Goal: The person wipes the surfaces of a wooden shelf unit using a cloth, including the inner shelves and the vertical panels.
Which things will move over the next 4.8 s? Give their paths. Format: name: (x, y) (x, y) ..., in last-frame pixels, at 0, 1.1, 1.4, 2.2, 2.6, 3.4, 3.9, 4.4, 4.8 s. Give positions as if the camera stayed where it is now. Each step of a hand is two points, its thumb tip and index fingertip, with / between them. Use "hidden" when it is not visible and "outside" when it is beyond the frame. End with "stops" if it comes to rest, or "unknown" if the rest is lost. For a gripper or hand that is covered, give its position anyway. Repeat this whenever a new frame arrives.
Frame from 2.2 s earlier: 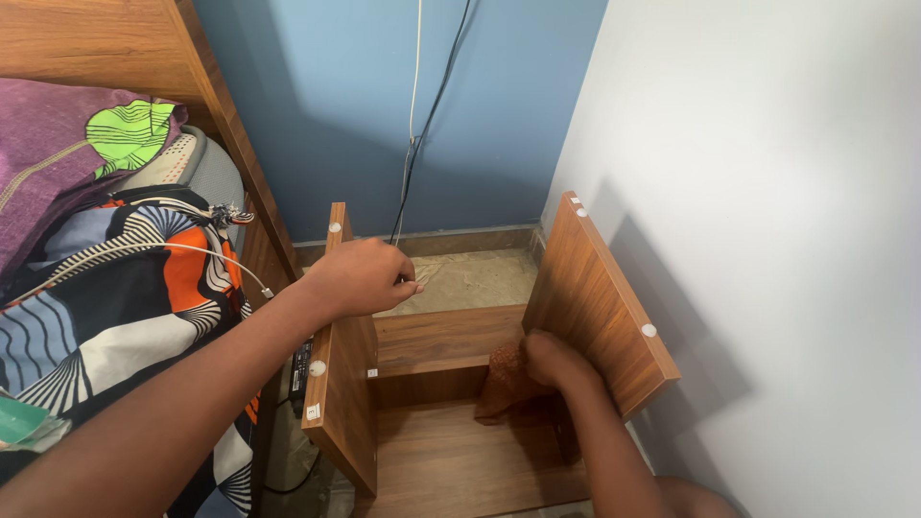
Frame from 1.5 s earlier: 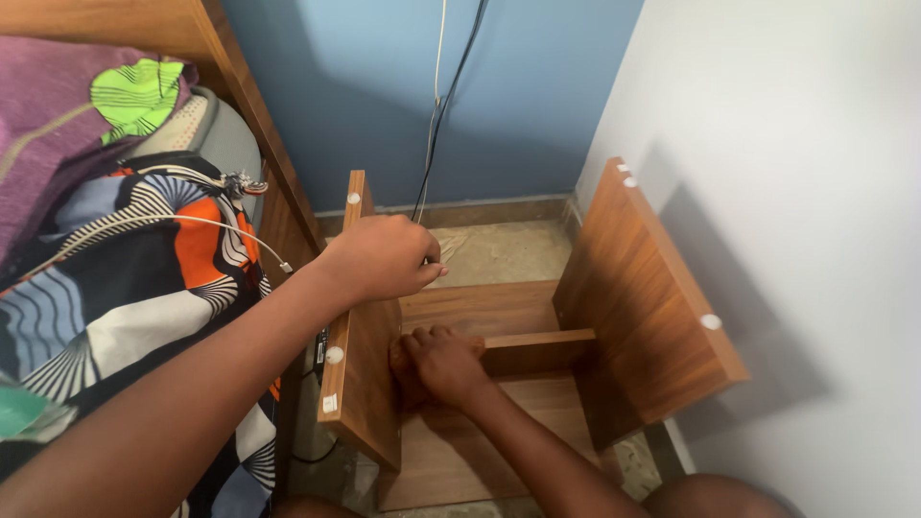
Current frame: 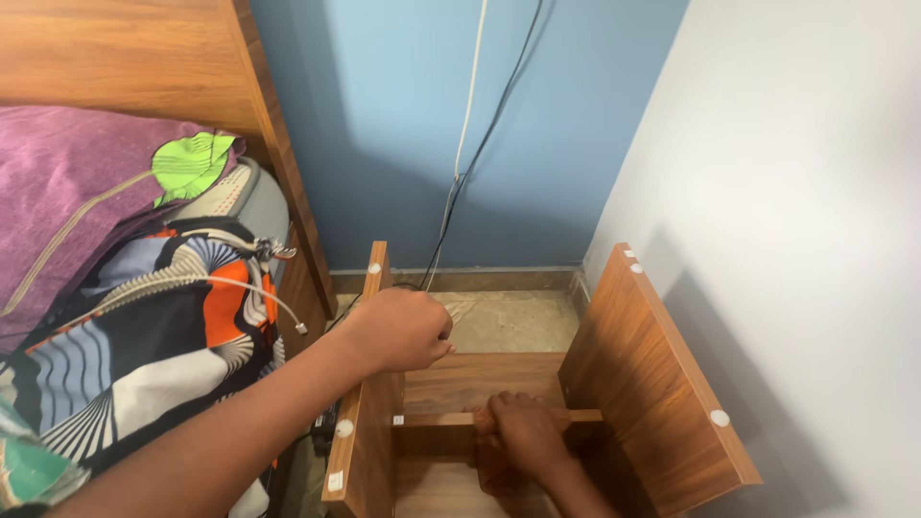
orange-brown cloth: (494, 446) (519, 434) (428, 432) (510, 426) (414, 426) (456, 424) (474, 423) (517, 418) (454, 416)
left hand: (446, 351)/(427, 347) (446, 346)/(430, 341) (441, 346)/(429, 339) (441, 344)/(428, 337) (442, 342)/(430, 335) (439, 340)/(425, 331) (437, 338)/(425, 327) (434, 338)/(419, 330) (433, 339)/(418, 331)
right hand: (488, 438)/(495, 411) (527, 425)/(523, 412) (431, 424)/(427, 408) (517, 434)/(517, 408) (414, 416)/(412, 405) (462, 415)/(459, 402) (484, 406)/(479, 391) (527, 416)/(518, 389) (458, 412)/(458, 394)

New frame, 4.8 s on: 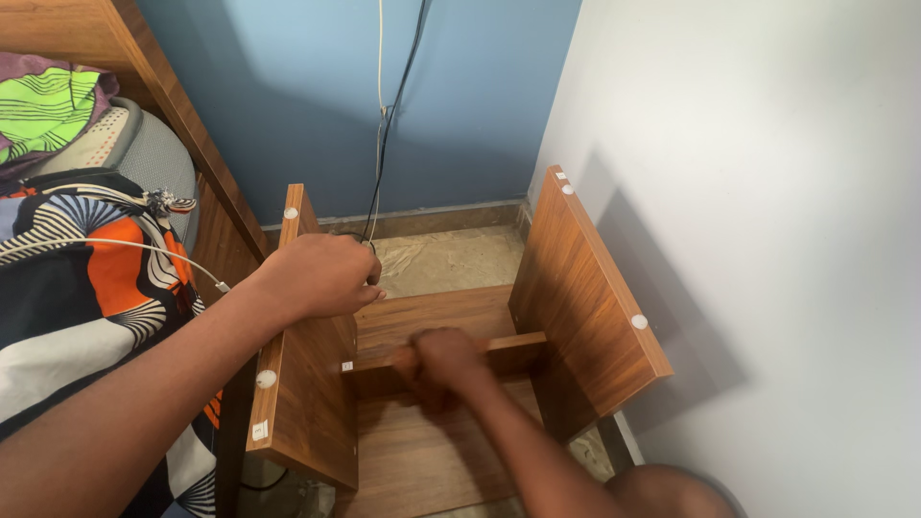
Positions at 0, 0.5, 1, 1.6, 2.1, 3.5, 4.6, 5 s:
orange-brown cloth: (417, 374) (399, 379) (490, 366) (414, 371) (400, 377) (399, 371) (384, 371) (489, 356)
left hand: (376, 295)/(361, 289) (379, 295)/(362, 290) (377, 294)/(366, 288) (376, 292)/(364, 283) (378, 293)/(365, 286) (390, 292)/(381, 288) stops
right hand: (421, 370)/(420, 352) (404, 370)/(401, 356) (498, 366)/(491, 343) (413, 368)/(413, 349) (401, 369)/(399, 348) (405, 361)/(402, 347) (385, 372)/(385, 350) (503, 342)/(497, 333)

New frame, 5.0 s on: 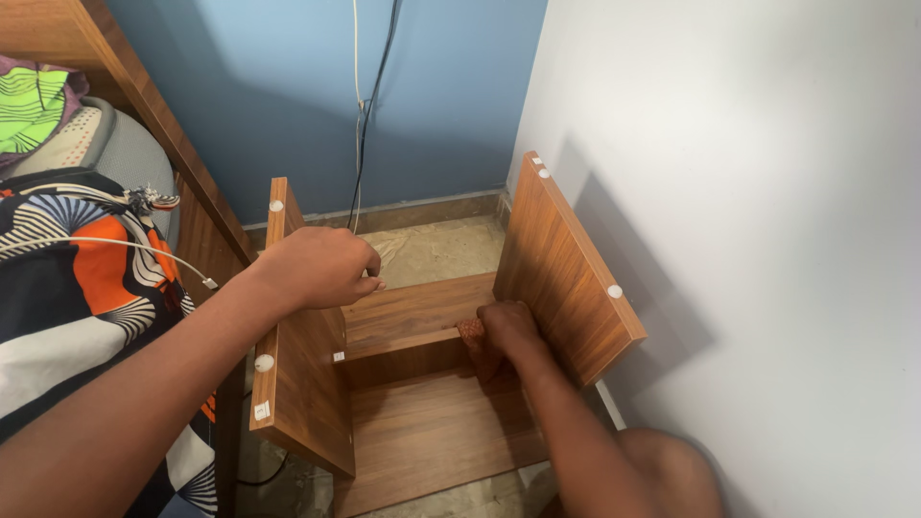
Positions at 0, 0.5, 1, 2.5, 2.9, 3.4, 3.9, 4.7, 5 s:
orange-brown cloth: (479, 345) (355, 368) (462, 355) (475, 349) (461, 353) (435, 363) (462, 359) (497, 349) (406, 365)
right hand: (492, 331)/(486, 322) (347, 370)/(357, 362) (465, 345)/(457, 328) (497, 353)/(476, 328) (473, 346)/(459, 332) (438, 395)/(430, 341) (475, 355)/(461, 336) (497, 347)/(497, 349) (409, 343)/(401, 355)

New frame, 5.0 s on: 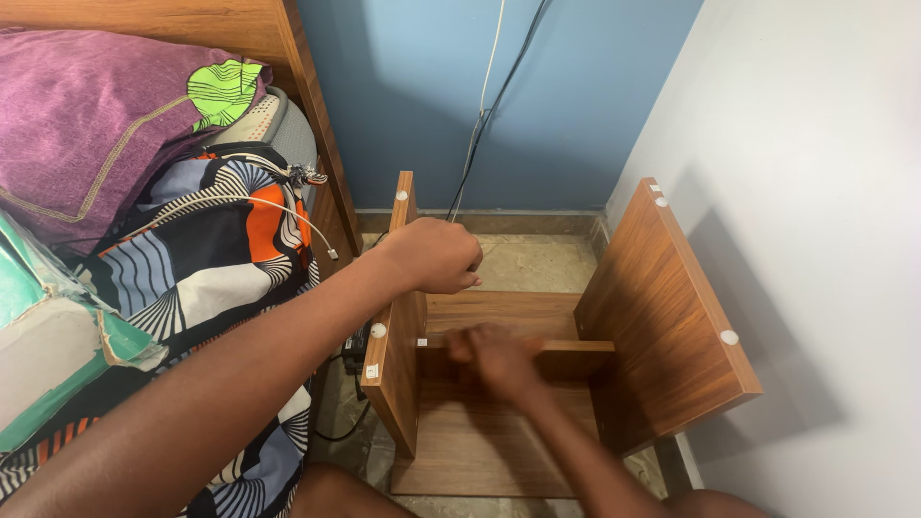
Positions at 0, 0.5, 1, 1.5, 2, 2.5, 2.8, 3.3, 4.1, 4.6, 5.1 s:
orange-brown cloth: (466, 355) (474, 345) (562, 350) (505, 349) (555, 351) (513, 349) (555, 349) (475, 346) (552, 350) (490, 364) (535, 368)
right hand: (473, 336)/(462, 345) (467, 370)/(451, 327) (531, 357)/(523, 317) (478, 366)/(465, 326) (518, 362)/(519, 329) (494, 356)/(471, 327) (559, 361)/(552, 330) (438, 352)/(442, 328) (516, 353)/(518, 340) (472, 381)/(484, 339) (538, 371)/(547, 344)

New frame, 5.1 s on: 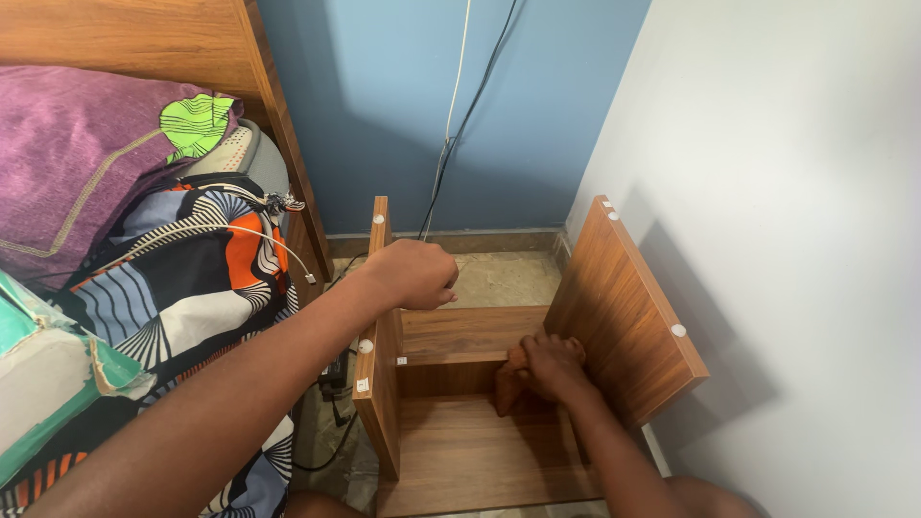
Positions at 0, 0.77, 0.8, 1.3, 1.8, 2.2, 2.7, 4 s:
orange-brown cloth: (517, 374) (458, 381) (468, 381) (530, 384) (511, 392) (485, 319) (475, 349) (523, 330)
left hand: (451, 300)/(435, 295) (455, 300)/(438, 295) (455, 300)/(438, 295) (406, 274)/(393, 209) (410, 254)/(397, 196) (411, 269)/(405, 208) (412, 260)/(403, 203) (414, 271)/(408, 210)
right hand: (519, 376)/(527, 350) (469, 377)/(464, 349) (479, 378)/(474, 350) (540, 366)/(527, 360) (532, 381)/(524, 370) (481, 313)/(480, 298) (450, 364)/(446, 354) (491, 366)/(499, 360)

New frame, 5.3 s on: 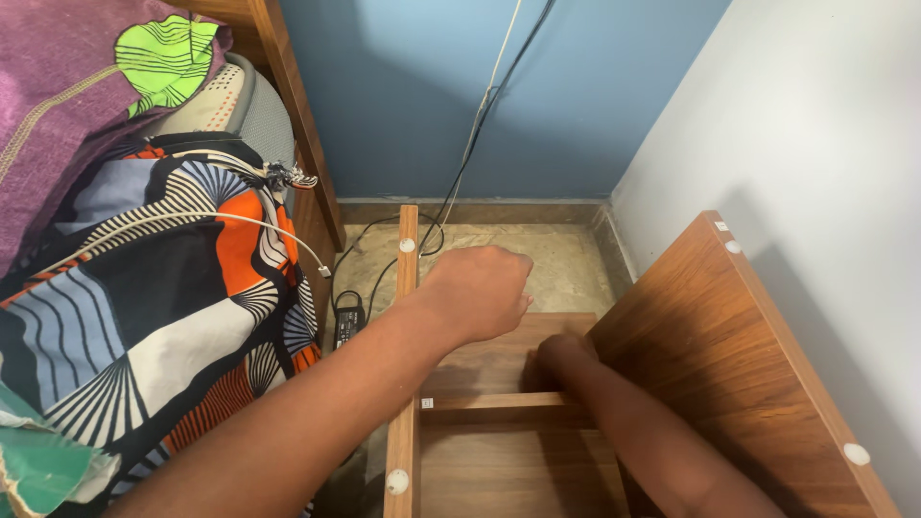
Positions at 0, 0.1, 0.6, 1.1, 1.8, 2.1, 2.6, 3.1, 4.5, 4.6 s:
orange-brown cloth: (558, 354) (544, 369) (474, 375) (489, 374) (508, 371) (469, 376) hidden hidden hidden hidden
left hand: (525, 300)/(509, 287) (523, 303)/(505, 288) (521, 305)/(506, 291) (521, 309)/(502, 299) (518, 307)/(499, 302) (518, 309)/(500, 304) (505, 320)/(485, 310) (504, 324)/(487, 312) (498, 353)/(470, 343) (498, 354)/(471, 347)
right hand: (543, 367)/(547, 347) (535, 367)/(541, 349) (481, 351)/(487, 337) (490, 365)/(496, 351) (533, 380)/(538, 367) (466, 360)/(471, 347) unknown

